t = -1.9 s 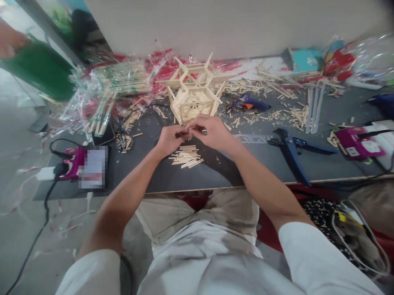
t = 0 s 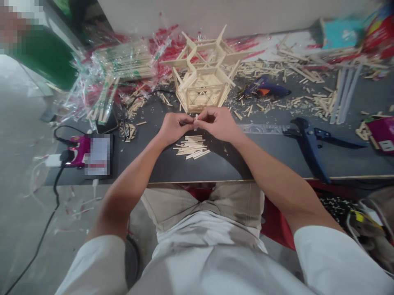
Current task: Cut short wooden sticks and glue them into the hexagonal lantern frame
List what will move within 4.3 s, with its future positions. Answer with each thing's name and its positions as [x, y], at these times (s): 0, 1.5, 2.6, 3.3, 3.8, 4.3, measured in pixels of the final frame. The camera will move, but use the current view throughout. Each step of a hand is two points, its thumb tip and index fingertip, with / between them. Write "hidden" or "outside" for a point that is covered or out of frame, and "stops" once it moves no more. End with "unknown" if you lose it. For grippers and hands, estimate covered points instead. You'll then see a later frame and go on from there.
blue cutting pliers: [310, 140] [310, 140] [310, 140] [311, 140] [312, 129] [222, 124]
medium-length wooden stick: [196, 121] [197, 119] [201, 112] [196, 113] stops
short wooden stick piece: [195, 125] [196, 123] [198, 118] hidden hidden hidden
right hand: [195, 123]/[198, 124] [194, 125]/[199, 125] [193, 115]/[202, 119] [296, 141]/[328, 121] [307, 141]/[302, 144] [216, 136]/[229, 141]

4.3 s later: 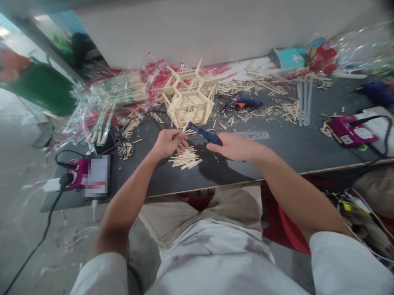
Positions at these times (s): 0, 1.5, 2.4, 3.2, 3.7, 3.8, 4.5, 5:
blue cutting pliers: [208, 136] [201, 135] [269, 136] [275, 136] [272, 136] [273, 135] [289, 133] [291, 138]
medium-length wooden stick: [185, 129] [184, 137] hidden hidden hidden hidden hidden hidden
long wooden stick: [200, 131] [200, 131] [200, 131] [200, 131] [197, 133] [197, 133] [188, 118] [202, 111]
left hand: [189, 134]/[185, 141] [189, 139]/[190, 146] [186, 143]/[186, 147] [178, 136]/[179, 142] [179, 137]/[180, 141] [178, 137]/[179, 141] [181, 128]/[178, 132] [190, 121]/[191, 130]
right hand: [205, 146]/[217, 150] [198, 137]/[214, 153] [264, 140]/[279, 138] [266, 140]/[288, 134] [266, 138]/[284, 134] [266, 138]/[284, 133] [281, 135]/[290, 130] [207, 109]/[200, 112]

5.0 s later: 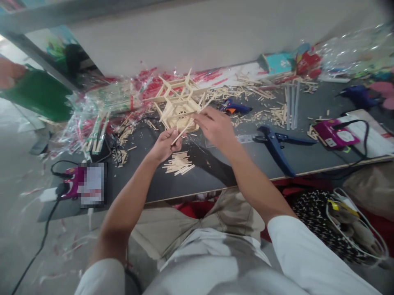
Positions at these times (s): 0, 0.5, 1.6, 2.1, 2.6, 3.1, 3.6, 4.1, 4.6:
long wooden stick: [191, 122] [193, 118] [182, 127] [182, 129] [184, 126] [192, 123] stops
short wooden stick piece: [175, 136] [182, 136] [181, 141] [181, 142] [182, 141] [184, 146] [185, 147] hidden hidden
left hand: [181, 131]/[184, 138] [183, 138]/[184, 138] [186, 142]/[183, 148] [187, 143]/[183, 150] [187, 144]/[185, 148] [187, 140]/[191, 149] [193, 142]/[191, 151] [191, 139]/[188, 149] [190, 136]/[188, 149]
right hand: [197, 119]/[192, 121] [186, 129]/[189, 134] [181, 141]/[184, 143] [182, 144]/[187, 144] [182, 141]/[186, 143] [183, 137]/[192, 138] stops

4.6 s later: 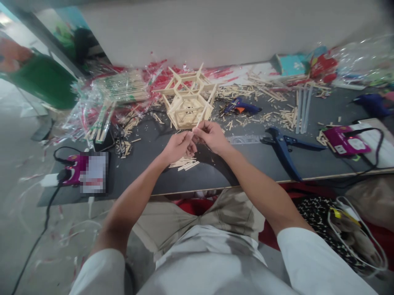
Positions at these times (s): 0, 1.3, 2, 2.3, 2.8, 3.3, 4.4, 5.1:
blue cutting pliers: [283, 146] [283, 146] [283, 146] [283, 146] [283, 144] [282, 142] [217, 147] [211, 150]
long wooden stick: [203, 115] [201, 117] [202, 114] [200, 115] [209, 118] [211, 123] [216, 122] [214, 125]
left hand: [197, 130]/[193, 144] [194, 135]/[195, 143] [193, 137]/[191, 145] [189, 137]/[188, 146] [186, 142]/[186, 149] [185, 144]/[184, 150] [188, 145]/[188, 151] [188, 146]/[189, 150]
right hand: [190, 130]/[199, 133] [186, 132]/[197, 135] [186, 133]/[195, 136] [202, 138]/[205, 135] unknown

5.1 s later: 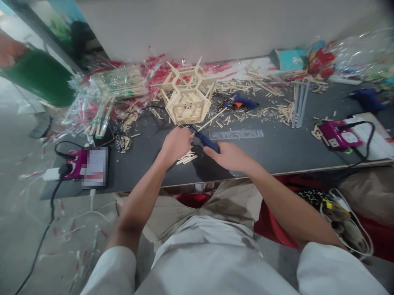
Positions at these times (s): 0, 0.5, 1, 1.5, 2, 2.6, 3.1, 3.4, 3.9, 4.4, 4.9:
blue cutting pliers: [208, 143] [209, 141] [209, 140] [208, 166] [251, 148] [292, 142] stops
long wooden stick: [211, 120] [214, 117] [213, 117] [201, 142] [200, 135] [203, 134] [205, 126] [196, 120] [191, 118] [186, 117] [184, 119]
short wooden stick piece: hidden hidden hidden hidden [177, 135] [181, 131] [184, 129] [186, 128] [186, 128] [184, 126] [183, 128]
left hand: [187, 141]/[187, 145] [189, 139]/[191, 137] [189, 140]/[191, 139] [182, 168]/[184, 170] [174, 137]/[174, 142] [184, 134]/[184, 139] [186, 131]/[187, 135] [187, 132]/[186, 135] [190, 134]/[192, 130] [187, 133]/[187, 125] [187, 134]/[185, 134]
right hand: [203, 148]/[214, 157] [204, 147]/[214, 155] [204, 145]/[213, 157] [202, 168]/[216, 182] [245, 156]/[252, 163] [284, 149]/[309, 145] [259, 137]/[263, 128] [193, 124]/[197, 123] [182, 125]/[189, 129] [182, 128]/[186, 130] [182, 131]/[185, 133]

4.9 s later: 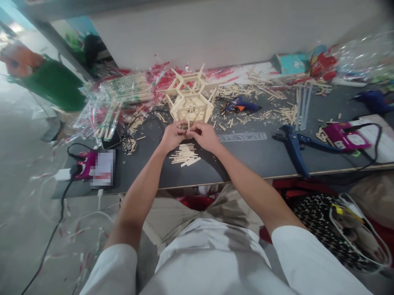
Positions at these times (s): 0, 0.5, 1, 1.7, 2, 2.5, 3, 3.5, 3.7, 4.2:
blue cutting pliers: [295, 144] [295, 144] [295, 144] [295, 144] [295, 144] [297, 145] [279, 138] [219, 141] [214, 141] [210, 142]
long wooden stick: [188, 123] [190, 124] [191, 123] [200, 122] [200, 122] [201, 125] [200, 125] [197, 126] [202, 133] [205, 130]
left hand: [191, 137]/[189, 137] [192, 137]/[190, 131] [192, 138]/[191, 130] [199, 132]/[198, 140] [194, 133]/[194, 140] [192, 135]/[193, 142] [194, 135]/[194, 142] [191, 137]/[192, 143] [192, 143]/[193, 148] [194, 143]/[196, 149]
right hand: [187, 134]/[190, 136] [187, 133]/[190, 135] [187, 133]/[192, 135] [188, 128]/[199, 132] [191, 127]/[197, 131] [284, 154]/[304, 136] [275, 144]/[278, 149] [211, 146]/[220, 155] [208, 147]/[216, 155] [206, 148]/[217, 159]

